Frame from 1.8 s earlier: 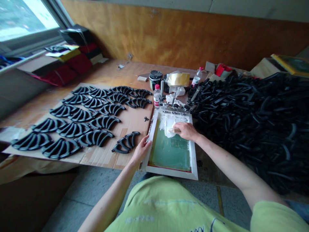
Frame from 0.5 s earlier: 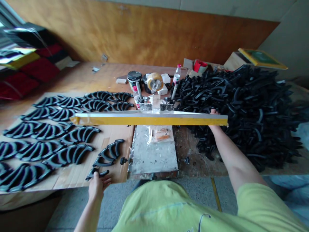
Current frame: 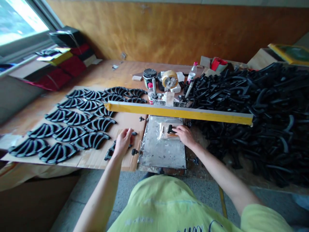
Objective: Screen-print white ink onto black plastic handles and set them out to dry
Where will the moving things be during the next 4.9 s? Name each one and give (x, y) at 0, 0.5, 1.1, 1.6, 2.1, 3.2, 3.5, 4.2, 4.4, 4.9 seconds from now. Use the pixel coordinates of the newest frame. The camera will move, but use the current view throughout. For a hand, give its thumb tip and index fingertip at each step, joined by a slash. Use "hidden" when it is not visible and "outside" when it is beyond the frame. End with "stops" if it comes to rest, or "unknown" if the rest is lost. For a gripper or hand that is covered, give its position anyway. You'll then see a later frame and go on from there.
hinged screen-printing frame: (174, 112) (170, 141) (165, 143) (166, 144) (177, 108) (173, 105) stops
ink-covered squeegee: hidden (170, 105) (168, 131) (166, 123) hidden hidden hidden hidden hidden hidden
bunch of black plastic handles: (115, 148) (115, 148) (115, 148) (115, 148) (115, 148) (109, 148) (110, 148) (106, 148) (107, 148) (108, 145)
black plastic handle: (173, 130) hidden hidden hidden (164, 131) (102, 167) (103, 163) stops
right hand: (177, 132)/(173, 129) (189, 120)/(187, 118) (173, 132)/(168, 134) (168, 125)/(164, 122) unknown

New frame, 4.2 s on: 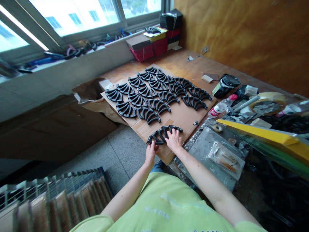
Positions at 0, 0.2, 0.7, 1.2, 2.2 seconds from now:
right hand: (166, 138)/(168, 134) (167, 137)/(167, 134) (173, 136)/(173, 136) (171, 137)/(170, 135) (177, 138)/(178, 136)

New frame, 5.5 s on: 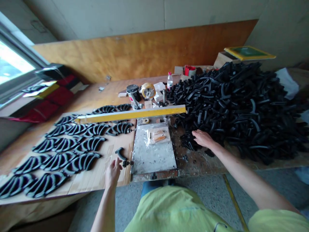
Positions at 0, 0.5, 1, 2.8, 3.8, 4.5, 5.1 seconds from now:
hinged screen-printing frame: (138, 114) (138, 114) (146, 136) (159, 128) (156, 118) (157, 145) (155, 148)
ink-covered squeegee: hidden hidden (145, 110) (145, 110) (145, 110) (145, 110) (146, 135)
black plastic handle: hidden (156, 135) hidden hidden hidden hidden (116, 158)
right hand: (196, 139)/(192, 137) (159, 136)/(156, 135) unknown

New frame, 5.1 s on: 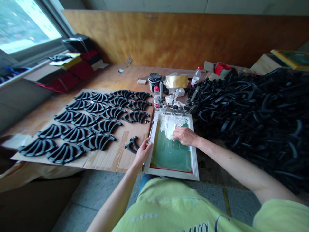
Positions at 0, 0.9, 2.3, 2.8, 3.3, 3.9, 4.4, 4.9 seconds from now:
hinged screen-printing frame: (172, 146) (186, 117) (182, 112) (182, 112) (177, 140) (172, 146) (172, 146) (187, 108)
ink-covered squeegee: (173, 133) hidden hidden hidden (176, 107) (173, 131) (173, 129) hidden
black plastic handle: hidden (175, 133) (129, 151) stops
black plastic handle: hidden hidden (208, 135) (174, 132) hidden hidden hidden (176, 133)
left hand: (152, 143)/(151, 138) (143, 110)/(150, 109) (131, 151)/(130, 160) (144, 116)/(145, 120) (144, 125)/(150, 125) (152, 141)/(150, 136) (152, 140)/(150, 136) (141, 110)/(151, 109)
right hand: (176, 135)/(175, 136) (185, 131)/(185, 126) (214, 137)/(209, 134) (176, 136)/(173, 138) (195, 124)/(191, 124) (177, 130)/(174, 131) (174, 130)/(171, 129) (192, 122)/(192, 120)

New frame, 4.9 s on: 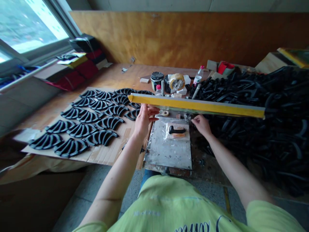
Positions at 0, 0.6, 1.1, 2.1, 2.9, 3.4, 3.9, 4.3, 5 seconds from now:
hinged screen-printing frame: (188, 106) (176, 110) (176, 110) (177, 134) (173, 143) (173, 143) (187, 110) stops
ink-covered squeegee: hidden hidden hidden (177, 104) (173, 131) (174, 125) hidden hidden hidden
black plastic handle: (177, 131) (131, 148) (128, 151) stops
black plastic handle: hidden hidden (204, 142) hidden hidden hidden (177, 131) (157, 141) (123, 153)
left hand: (143, 105)/(152, 106) (137, 148)/(142, 151) (131, 150)/(132, 158) (146, 118)/(153, 120) (154, 138)/(153, 134) (154, 137)/(153, 133) (142, 104)/(153, 105) (160, 141)/(164, 145) (125, 152)/(127, 157)
right hand: (193, 120)/(193, 119) (192, 139)/(188, 137) (205, 148)/(203, 143) (198, 120)/(192, 116) (178, 132)/(174, 133) (174, 128)/(172, 125) (188, 125)/(188, 121) (165, 148)/(164, 145) (210, 130)/(210, 127)

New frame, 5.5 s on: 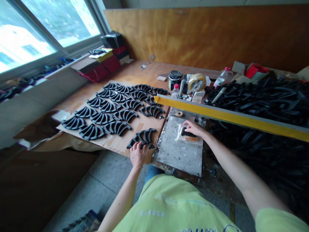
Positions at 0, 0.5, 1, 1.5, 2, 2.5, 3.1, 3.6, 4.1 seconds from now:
hinged screen-printing frame: (215, 114) (215, 114) (215, 114) (215, 114) (219, 119) (194, 147) (185, 146) (186, 147) (210, 117)
ink-covered squeegee: hidden hidden hidden hidden hidden (194, 109) (189, 134) (188, 125) hidden
black plastic handle: (151, 135) (150, 134) (149, 133) (151, 130) (152, 127) (154, 123) (154, 123) (154, 123) hidden
black plastic handle: (146, 136) (145, 135) (144, 133) (147, 119) (148, 121) (149, 123) (149, 123) (149, 123) hidden
black plastic handle: (142, 137) (139, 135) (138, 134) (141, 119) (143, 120) (145, 122) (145, 122) (145, 122) hidden
black plastic handle: (138, 140) (133, 137) (132, 136) (137, 119) (138, 121) (140, 123) (140, 123) (140, 123) hidden
black plastic handle: (134, 144) (132, 143) (130, 142) (134, 123) (136, 124) stops
left hand: (144, 146)/(142, 142) (144, 142)/(141, 136) (146, 141)/(144, 138) (146, 126)/(146, 123) (155, 116)/(157, 114) (160, 128)/(165, 128) (165, 140)/(163, 134) (165, 139)/(163, 133) (163, 105)/(169, 106)
right hand: (186, 130)/(183, 127) (153, 137)/(152, 135) (145, 139)/(149, 137) unknown

